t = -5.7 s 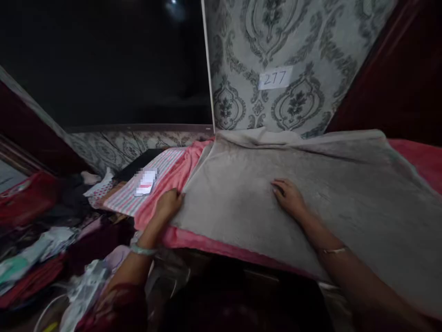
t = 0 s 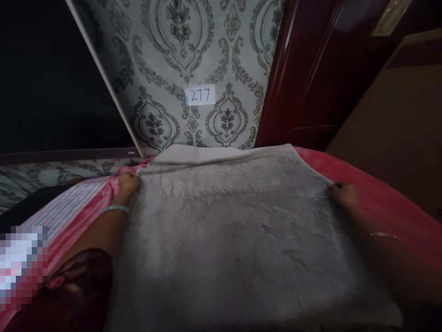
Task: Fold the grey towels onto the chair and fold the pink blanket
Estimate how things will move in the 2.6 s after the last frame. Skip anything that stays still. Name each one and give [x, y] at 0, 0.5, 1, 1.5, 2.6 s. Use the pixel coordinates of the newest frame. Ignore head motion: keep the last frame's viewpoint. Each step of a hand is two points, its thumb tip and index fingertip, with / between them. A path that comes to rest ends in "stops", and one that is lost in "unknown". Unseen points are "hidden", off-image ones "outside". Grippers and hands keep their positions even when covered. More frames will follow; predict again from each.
grey towel: [231, 235] [215, 229] [212, 234] [229, 239] [220, 232]
left hand: [139, 175]/[139, 179] [141, 196]/[134, 196] [129, 197]/[133, 198] [168, 200]/[169, 198] [158, 193]/[160, 193]
right hand: [326, 185]/[326, 190] [320, 189]/[321, 182] [329, 194]/[325, 191] [285, 195]/[285, 192] [285, 191]/[284, 192]

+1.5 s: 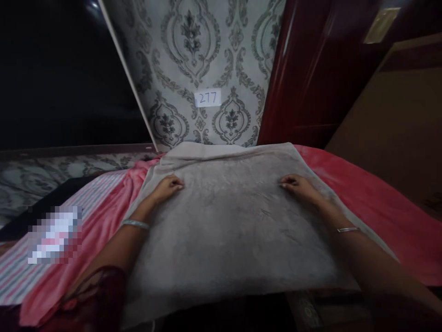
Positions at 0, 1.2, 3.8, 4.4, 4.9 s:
grey towel: [231, 221] [224, 215] [240, 212] [240, 214] [233, 221]
left hand: [179, 187]/[180, 187] [171, 181]/[172, 182] [145, 196]/[139, 200] [138, 192]/[142, 189] [167, 193]/[167, 190]
right hand: [282, 185]/[282, 183] [282, 181]/[281, 182] [304, 190]/[303, 190] [302, 191]/[302, 190] [302, 187]/[299, 186]

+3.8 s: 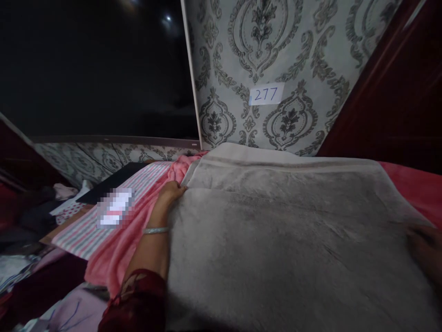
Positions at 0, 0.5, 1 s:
grey towel: [290, 235] [292, 238] [280, 244]
left hand: [186, 189]/[180, 191] [181, 183]/[183, 181] [207, 191]/[207, 188]

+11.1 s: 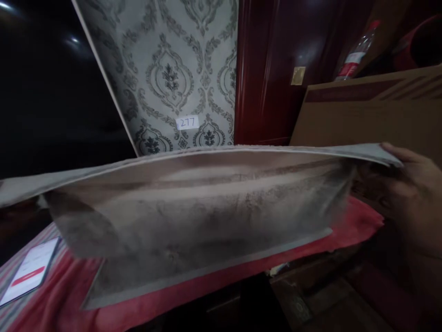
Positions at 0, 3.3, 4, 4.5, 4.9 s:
grey towel: hidden [212, 217] [208, 211] [205, 206] [208, 214]

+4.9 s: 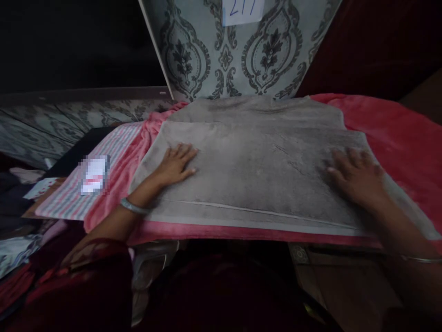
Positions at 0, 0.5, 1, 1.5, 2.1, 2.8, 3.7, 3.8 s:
grey towel: [259, 171] [259, 171] [259, 171] [262, 165] [273, 160] [271, 159] [265, 161] [269, 158]
left hand: [196, 170]/[197, 151] [221, 198]/[226, 178] [222, 205]/[231, 192] [219, 203]/[227, 192] [220, 202]/[228, 191] [219, 203]/[228, 191] [231, 198]/[234, 193] [244, 193]/[246, 191]
right hand: [328, 166]/[331, 153] [281, 191]/[278, 172] [297, 193]/[301, 176] [378, 193]/[380, 183] [412, 181]/[407, 177] [393, 194]/[399, 197] [387, 192]/[393, 196] [384, 192]/[392, 194]

